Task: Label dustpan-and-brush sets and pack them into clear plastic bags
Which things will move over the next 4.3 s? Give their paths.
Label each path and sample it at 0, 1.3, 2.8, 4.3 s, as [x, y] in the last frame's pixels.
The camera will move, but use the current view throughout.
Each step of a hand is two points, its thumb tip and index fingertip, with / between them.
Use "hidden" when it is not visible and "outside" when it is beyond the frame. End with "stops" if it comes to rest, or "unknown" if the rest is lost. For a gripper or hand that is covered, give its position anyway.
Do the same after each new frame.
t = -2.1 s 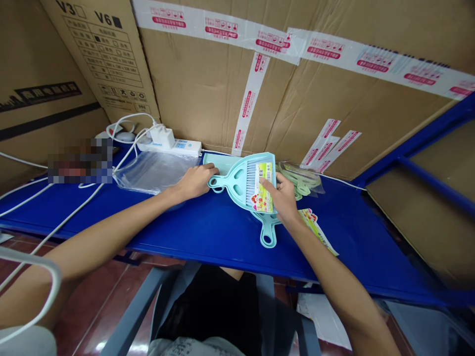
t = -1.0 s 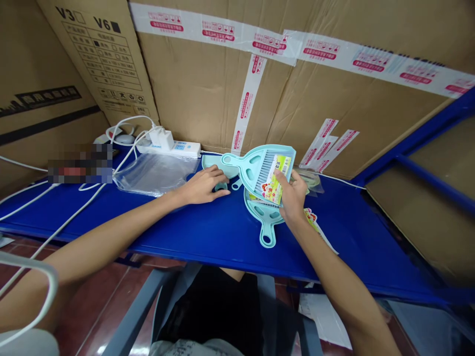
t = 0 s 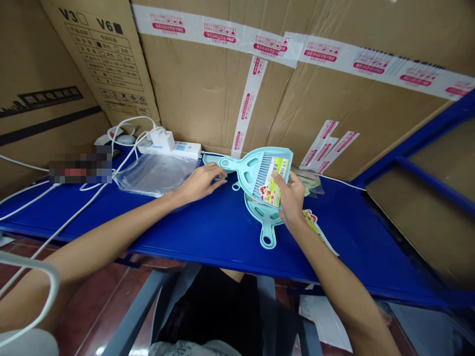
mint dustpan-and-brush set: [259, 172] [259, 173] [259, 173] [280, 164]
yellow printed label card: [275, 181] [274, 182] [276, 182] [295, 173]
left hand: [226, 180]/[225, 179] [224, 179]/[224, 179] [219, 170]/[219, 171] [231, 185]/[230, 188]
right hand: [273, 171]/[276, 171] [271, 172]/[275, 173] [272, 172]/[276, 172] [293, 164]/[296, 165]

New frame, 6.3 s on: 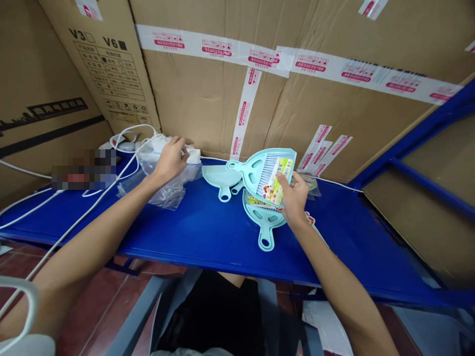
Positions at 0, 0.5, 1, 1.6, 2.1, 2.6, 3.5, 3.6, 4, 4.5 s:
mint dustpan-and-brush set: [262, 173] [264, 174] [260, 176] [243, 196] [235, 199] [230, 205] [254, 175] [253, 176] [249, 179] [247, 178]
yellow printed label card: [278, 181] [281, 181] [276, 181] [262, 196] [255, 198] [248, 205] [274, 182] [274, 183] [267, 186] [263, 182]
clear plastic bag: [165, 180] [201, 198] [203, 224] [200, 215] [210, 223] [207, 219] [228, 174] [233, 175] [238, 179] [238, 177]
left hand: [186, 155]/[191, 148] [224, 183]/[229, 174] [219, 196]/[220, 194] [223, 190]/[222, 191] [230, 195]/[230, 196] [233, 196]/[234, 198] [217, 163]/[216, 154] [222, 169]/[225, 161] [224, 172]/[224, 158] [217, 166]/[220, 161]
right hand: [278, 171]/[279, 171] [280, 170]/[282, 171] [273, 172]/[276, 170] [254, 188]/[256, 185] [246, 191]/[249, 188] [239, 196]/[240, 192] [271, 173]/[272, 173] [271, 173]/[273, 173] [264, 177]/[273, 170] [260, 180]/[261, 170]

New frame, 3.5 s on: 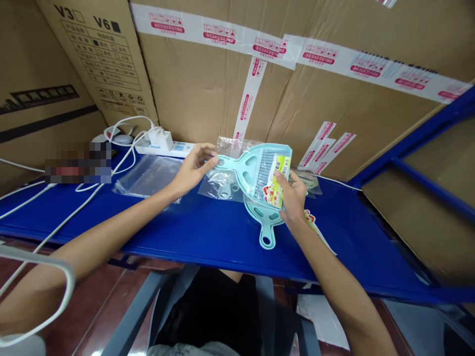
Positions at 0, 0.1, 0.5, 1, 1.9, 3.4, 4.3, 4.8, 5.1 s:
mint dustpan-and-brush set: [256, 173] [255, 173] [250, 177] [248, 175] [249, 175] [246, 170] [246, 175] stops
yellow printed label card: [276, 180] [276, 181] [268, 184] [265, 180] [268, 181] [282, 183] [280, 187] stops
clear plastic bag: [229, 171] [234, 172] [239, 177] [239, 174] [241, 177] [253, 175] [255, 177] stops
left hand: [218, 160]/[217, 151] [223, 166]/[226, 158] [225, 169]/[225, 155] [217, 163]/[221, 157] [217, 163]/[226, 160] [214, 161]/[220, 158] [216, 168]/[222, 161] stops
right hand: [274, 171]/[274, 171] [274, 171]/[275, 171] [266, 175]/[275, 168] [262, 178]/[263, 168] [281, 171]/[282, 165] [293, 172]/[294, 171] [285, 174]/[291, 166] [281, 175]/[288, 166] [280, 176]/[286, 166]

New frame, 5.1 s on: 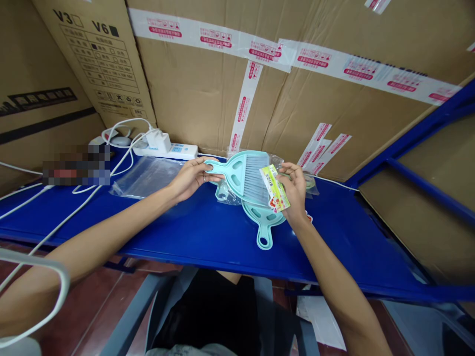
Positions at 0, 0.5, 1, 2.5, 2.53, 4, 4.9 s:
yellow printed label card: [275, 189] [274, 190] [273, 193] [272, 197] stops
right hand: [277, 176]/[283, 166] [276, 177]/[281, 168] [273, 178]/[277, 169] [270, 179]/[273, 172] stops

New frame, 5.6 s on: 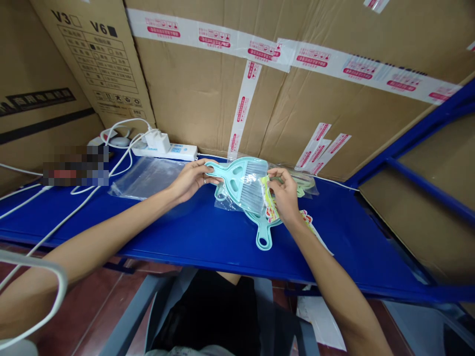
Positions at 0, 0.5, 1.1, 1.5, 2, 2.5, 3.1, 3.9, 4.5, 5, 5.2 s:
yellow printed label card: [269, 200] [268, 201] [266, 202] [266, 201] [268, 204] [270, 203] [271, 207] [272, 206] [270, 207] [264, 212] [266, 209]
right hand: [268, 183]/[269, 174] [265, 184]/[266, 176] [263, 185]/[263, 179] [261, 185]/[261, 181] [269, 186]/[265, 175] [267, 186]/[264, 178] [262, 182]/[264, 176] [266, 179]/[268, 174] [264, 181]/[264, 177] [259, 185]/[256, 185] [262, 183]/[260, 180]

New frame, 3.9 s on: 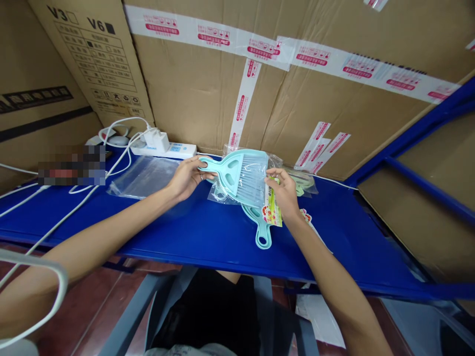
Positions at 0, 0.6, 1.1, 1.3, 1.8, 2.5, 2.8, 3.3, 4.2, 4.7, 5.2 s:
mint dustpan-and-brush set: [240, 175] [240, 176] [235, 182] [238, 180] [240, 177] [241, 179] [242, 180] [238, 182] [236, 187] [227, 170] [226, 171]
clear plastic bag: [243, 178] [242, 179] [237, 184] [240, 182] [243, 180] [245, 182] [245, 183] [242, 185] [240, 190] [235, 172] [233, 173]
left hand: [209, 166]/[212, 161] [208, 167]/[212, 162] [206, 168]/[212, 163] [208, 169]/[212, 164] [208, 169]/[215, 163] [206, 152]/[221, 161] [211, 156]/[225, 165] [214, 164]/[222, 170] [224, 179]/[226, 167] [219, 167]/[218, 164] [217, 169]/[215, 162]
right hand: [265, 178]/[268, 173] [264, 180]/[264, 176] [259, 184]/[256, 184] [262, 181]/[260, 179] [263, 179]/[263, 175] [263, 179]/[261, 176] [262, 180]/[261, 177] [260, 182]/[258, 178] [259, 183]/[254, 183] [269, 170]/[271, 165] [272, 179]/[275, 169]

